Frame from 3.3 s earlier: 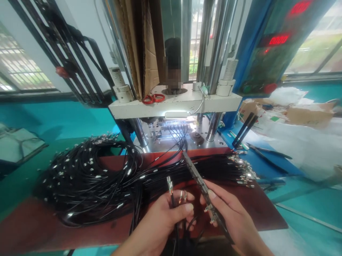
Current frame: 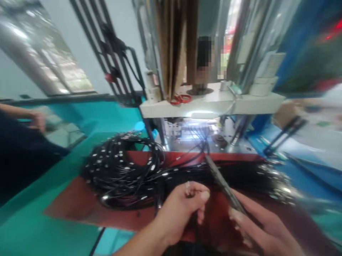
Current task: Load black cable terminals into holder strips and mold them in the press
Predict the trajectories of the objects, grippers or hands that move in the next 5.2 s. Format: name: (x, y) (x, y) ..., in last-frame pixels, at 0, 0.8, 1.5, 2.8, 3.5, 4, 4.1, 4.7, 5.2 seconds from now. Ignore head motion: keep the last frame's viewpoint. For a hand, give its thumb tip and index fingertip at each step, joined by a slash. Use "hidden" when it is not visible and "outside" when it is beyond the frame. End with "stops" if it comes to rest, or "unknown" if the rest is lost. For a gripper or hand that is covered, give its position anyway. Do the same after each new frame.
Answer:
metal holder strip: (230, 196) (231, 201) (226, 203) (228, 203) (225, 205) (235, 206) (233, 205) (233, 207) (227, 207)
bunch of black cables with metal terminals: (196, 217) (211, 223) (212, 230) (209, 228) (208, 232) (213, 233) (213, 232) (216, 232) (213, 233)
left hand: (211, 196)/(211, 198) (223, 203)/(218, 214) (228, 209)/(220, 213) (221, 205)/(218, 213) (221, 206)/(218, 212) (216, 218)/(212, 200) (216, 214)/(210, 203) (215, 199)/(212, 209) (215, 197)/(212, 207)
right hand: (237, 214)/(229, 191) (240, 203)/(224, 188) (234, 210)/(223, 188) (240, 209)/(221, 191) (237, 215)/(222, 194) (254, 215)/(234, 198) (253, 218)/(234, 200) (244, 212)/(222, 194) (239, 220)/(223, 196)

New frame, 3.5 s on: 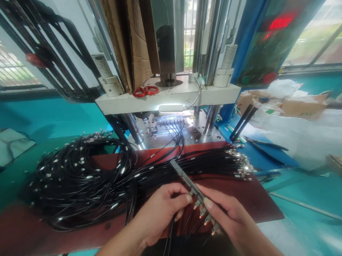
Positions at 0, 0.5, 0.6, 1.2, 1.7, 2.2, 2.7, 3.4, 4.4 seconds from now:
metal holder strip: (197, 194) (206, 192) (204, 192) (203, 194) (199, 195) (205, 197) (203, 199) (201, 201) (198, 203)
bunch of black cables with metal terminals: (182, 224) (186, 223) (186, 222) (189, 221) (187, 223) (189, 226) (188, 226) (189, 225) (187, 228)
left hand: (193, 195)/(191, 202) (188, 209)/(186, 192) (188, 205)/(185, 194) (188, 190)/(186, 200) (189, 188)/(187, 198) (183, 212)/(181, 199) (187, 193)/(182, 183) (188, 196)/(186, 189) (186, 197)/(183, 185)
right hand: (206, 201)/(195, 184) (220, 197)/(206, 184) (219, 199)/(206, 187) (211, 197)/(194, 184) (208, 205)/(195, 185) (219, 200)/(205, 184) (215, 202)/(200, 188) (211, 208)/(197, 190) (209, 211)/(195, 195)

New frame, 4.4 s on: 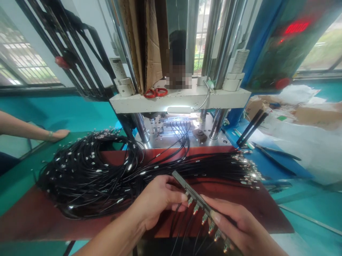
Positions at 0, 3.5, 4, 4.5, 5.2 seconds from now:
metal holder strip: (202, 206) (188, 198) (188, 198) (188, 198) (196, 198)
bunch of black cables with metal terminals: (190, 229) hidden (180, 219) (180, 219) (195, 223)
bunch of black cables with molded ends: (183, 140) (131, 145) (129, 144) hidden hidden
pale plastic molding runner: hidden (170, 146) (171, 138) outside hidden
left hand: (190, 198)/(187, 186) (113, 148)/(125, 137) (119, 145)/(118, 143) (120, 145)/(122, 138) (155, 200)/(166, 196)
right hand: (213, 215)/(199, 197) (177, 151)/(173, 144) (178, 138)/(176, 142) outside (234, 202)/(225, 196)

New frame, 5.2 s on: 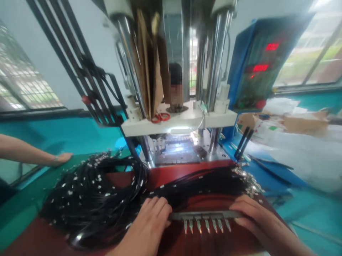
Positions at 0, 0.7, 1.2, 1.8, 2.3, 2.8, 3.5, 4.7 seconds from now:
metal holder strip: (203, 215) (178, 138) hidden hidden (175, 143) (175, 143) hidden hidden
bunch of black cables with metal terminals: (206, 238) (185, 164) (181, 164) (182, 160) (182, 163) (182, 163) (180, 159) (180, 164)
right hand: (239, 215)/(231, 209) (192, 133)/(193, 132) (188, 135)/(189, 133) (191, 136)/(190, 135) (228, 200)/(214, 173) (209, 190)/(200, 174) (194, 144)/(193, 150) (193, 147)/(192, 150)

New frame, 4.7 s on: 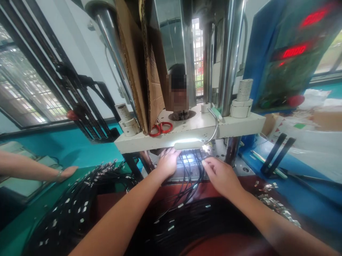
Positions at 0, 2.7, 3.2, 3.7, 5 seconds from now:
bunch of black cables with metal terminals: (190, 181) (193, 174) (194, 176) (187, 178) (190, 174)
right hand: (206, 164)/(204, 167) (205, 162)/(201, 157) (207, 160)/(202, 155) (189, 156)/(189, 151) (191, 156)/(190, 151)

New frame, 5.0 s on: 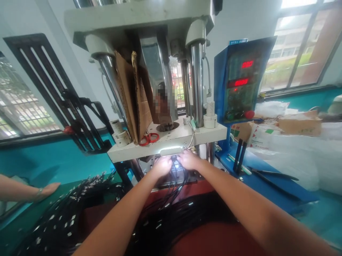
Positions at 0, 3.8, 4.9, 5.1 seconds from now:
bunch of black cables with metal terminals: (178, 179) (165, 194) (165, 184) (165, 184)
left hand: (174, 162)/(174, 156) outside (164, 212)/(166, 210) (162, 215)/(165, 215)
right hand: (178, 162)/(177, 158) (173, 189)/(172, 188) (186, 198)/(186, 201) (187, 203)/(189, 204)

